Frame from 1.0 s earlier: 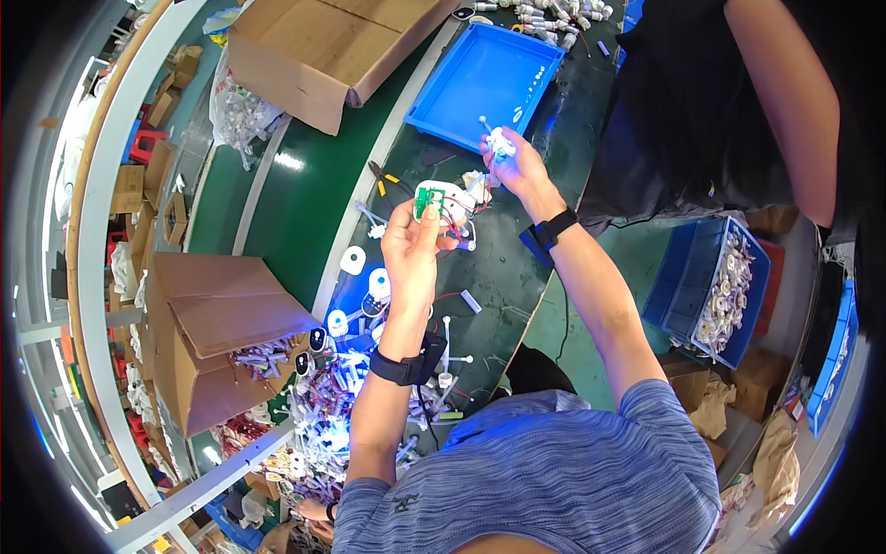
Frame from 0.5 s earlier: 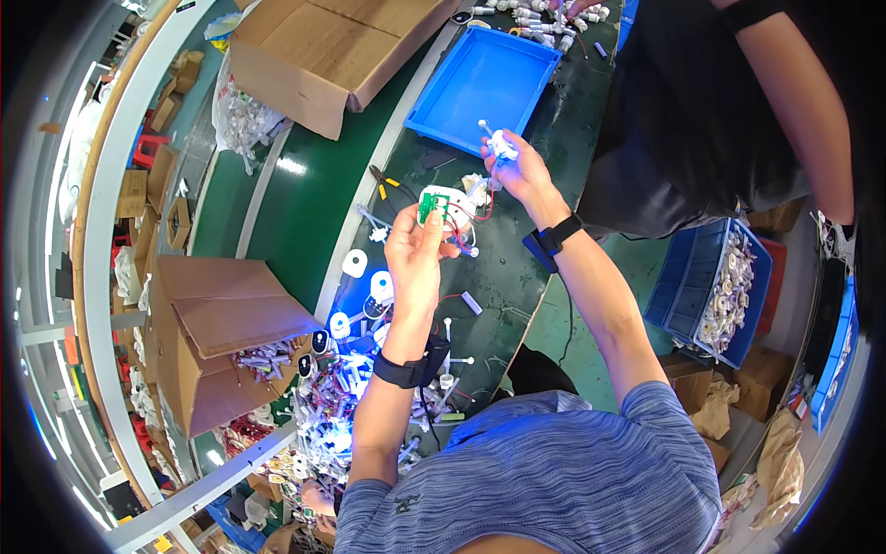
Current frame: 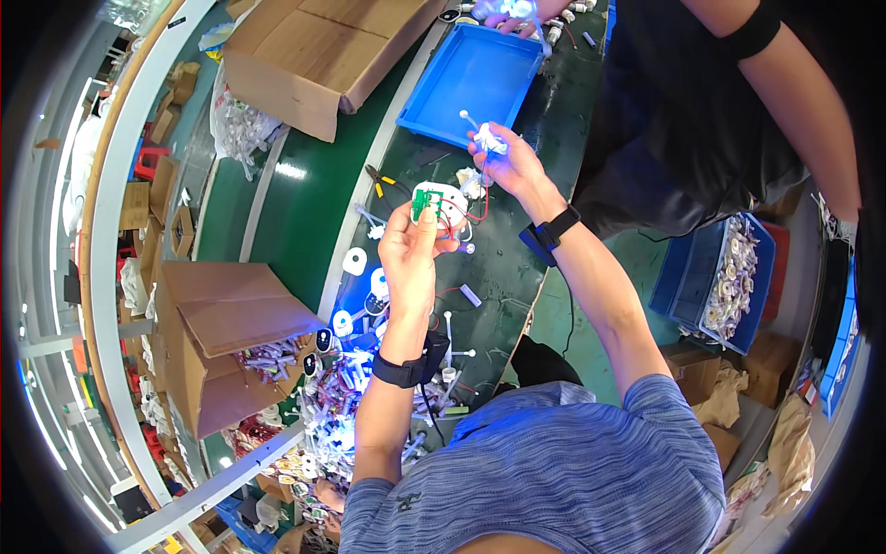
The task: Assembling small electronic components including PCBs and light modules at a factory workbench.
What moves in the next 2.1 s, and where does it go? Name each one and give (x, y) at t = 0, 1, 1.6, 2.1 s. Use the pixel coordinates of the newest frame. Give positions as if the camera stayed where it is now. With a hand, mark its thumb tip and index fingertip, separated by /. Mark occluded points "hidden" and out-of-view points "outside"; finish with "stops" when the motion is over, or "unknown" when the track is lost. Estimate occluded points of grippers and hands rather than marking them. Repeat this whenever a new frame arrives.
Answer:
white housing with green circuit board: (438, 206) (448, 214) (452, 218) (455, 226)
left hand: (430, 210)/(432, 199) (440, 217)/(444, 209) (443, 223)/(448, 216) (446, 228)/(449, 219)

